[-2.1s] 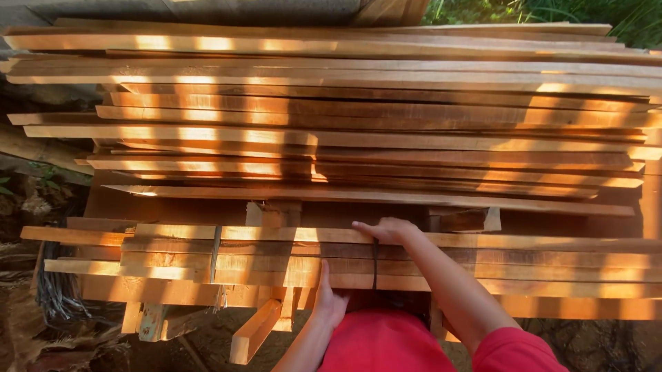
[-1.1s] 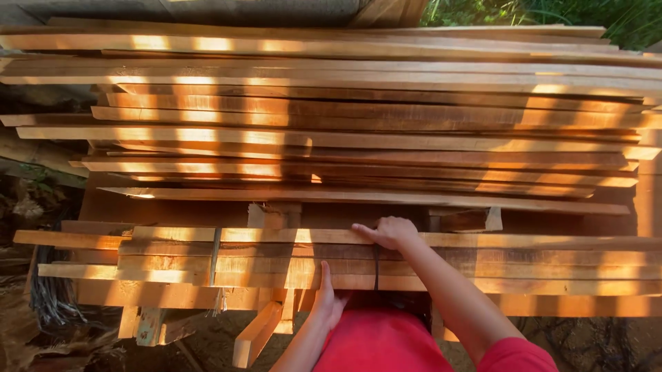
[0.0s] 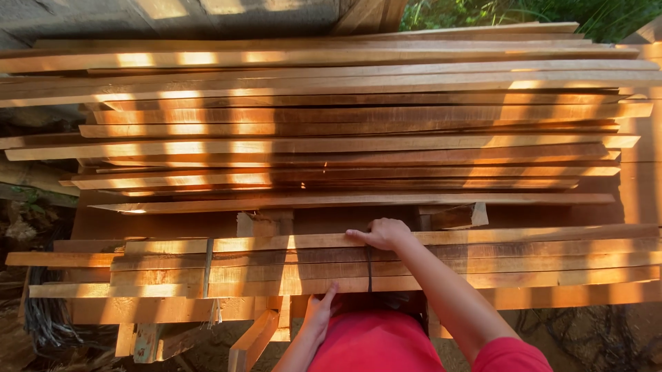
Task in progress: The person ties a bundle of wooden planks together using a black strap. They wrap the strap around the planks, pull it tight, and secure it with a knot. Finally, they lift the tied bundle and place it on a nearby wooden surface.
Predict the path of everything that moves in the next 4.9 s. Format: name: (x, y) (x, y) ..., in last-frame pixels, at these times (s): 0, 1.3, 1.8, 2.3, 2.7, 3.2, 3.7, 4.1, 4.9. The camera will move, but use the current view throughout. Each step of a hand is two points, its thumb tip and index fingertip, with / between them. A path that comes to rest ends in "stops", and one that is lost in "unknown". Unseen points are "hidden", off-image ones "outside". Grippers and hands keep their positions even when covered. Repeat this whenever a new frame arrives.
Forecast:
tied bundle of wooden planks: (369, 265) (370, 271) (372, 271) (373, 257) (373, 249) (375, 256) stops
left hand: (334, 288)/(331, 291) (340, 296)/(348, 289) (341, 306)/(343, 303) (324, 266)/(336, 262) (332, 268)/(339, 265) (356, 278)/(350, 229) (338, 268)/(344, 233) (347, 269)/(345, 234) (344, 275)/(344, 238)
right hand: (348, 239)/(376, 244) (356, 250)/(369, 242) (363, 279)/(376, 248) (366, 273)/(373, 241) (363, 267)/(374, 234) (377, 284)/(379, 233) (380, 274)/(388, 238) (375, 274)/(383, 235) (381, 275)/(390, 243)

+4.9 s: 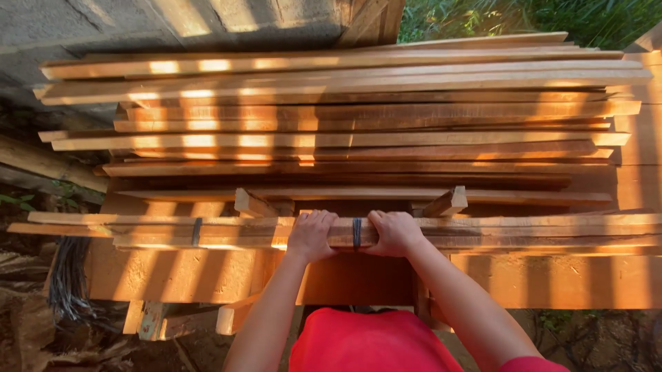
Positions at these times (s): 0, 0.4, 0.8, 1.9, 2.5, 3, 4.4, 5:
tied bundle of wooden planks: (358, 234) (357, 229) (358, 227) (360, 233) (360, 237) (358, 250) stops
left hand: (333, 252)/(334, 217) (340, 253)/(335, 214) (349, 239)/(337, 216) (332, 220)/(353, 226) (324, 232)/(337, 245) (320, 252)/(332, 259) (327, 262)/(331, 261) (307, 254)/(321, 249)
right hand: (366, 251)/(376, 223) (364, 248)/(373, 218) (360, 240)/(374, 222) (352, 213)/(361, 231) (346, 216)/(362, 226) (342, 224)/(367, 230) (348, 223)/(370, 222) (356, 221)/(385, 228)

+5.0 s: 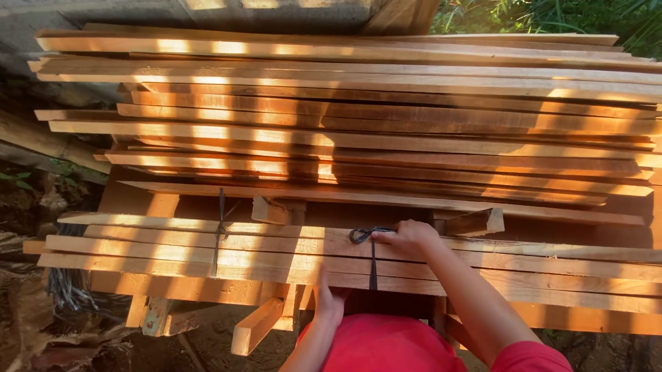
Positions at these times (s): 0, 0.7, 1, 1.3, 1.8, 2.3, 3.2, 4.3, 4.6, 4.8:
tied bundle of wooden planks: (373, 262) (371, 261) (371, 261) (367, 257) (372, 259) (367, 258) (365, 257) (409, 273) (475, 304) (579, 320)
left hand: (319, 268)/(332, 260) (301, 260)/(316, 272) (303, 260)/(317, 270) (301, 259)/(309, 271) (277, 272)/(295, 268) (276, 268)/(297, 261) (273, 266)/(288, 265) (250, 288)/(281, 246) (313, 283)/(338, 246) (407, 269)/(414, 238)
right hand: (374, 237)/(402, 243) (371, 233)/(398, 244) (369, 232)/(399, 245) (360, 233)/(380, 233) (352, 238)/(372, 240) (383, 249)/(392, 236) (382, 249)/(391, 235) (445, 294)/(465, 253) (516, 326)/(534, 278) (627, 346)/(638, 295)

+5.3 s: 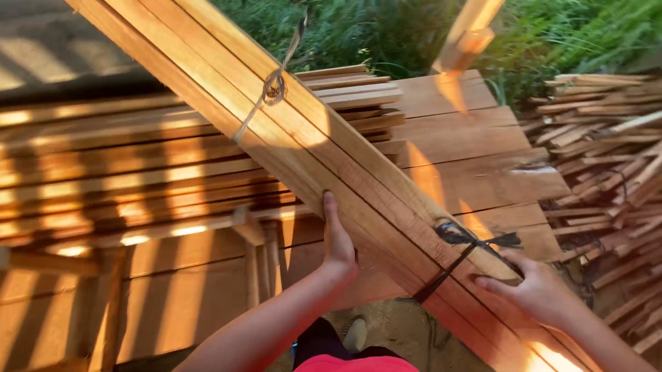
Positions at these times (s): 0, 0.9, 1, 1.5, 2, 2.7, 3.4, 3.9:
tied bundle of wooden planks: (447, 269) (513, 240) (517, 249) (494, 208) (469, 199) (458, 190) (455, 185) (461, 183)
left hand: (325, 200)/(338, 201) (440, 178)/(438, 188) (449, 169)/(442, 180) (455, 137)/(444, 157) (445, 126)/(428, 147) (422, 133)/(397, 132) (433, 164)/(414, 162) (440, 161)/(422, 158)
right hand: (480, 286)/(496, 261) (536, 270)/(540, 267) (536, 263)/(534, 263) (514, 217)/(511, 220) (492, 210)/(494, 231) (486, 192)/(494, 204) (475, 224)/(495, 223) (481, 216)/(494, 221)

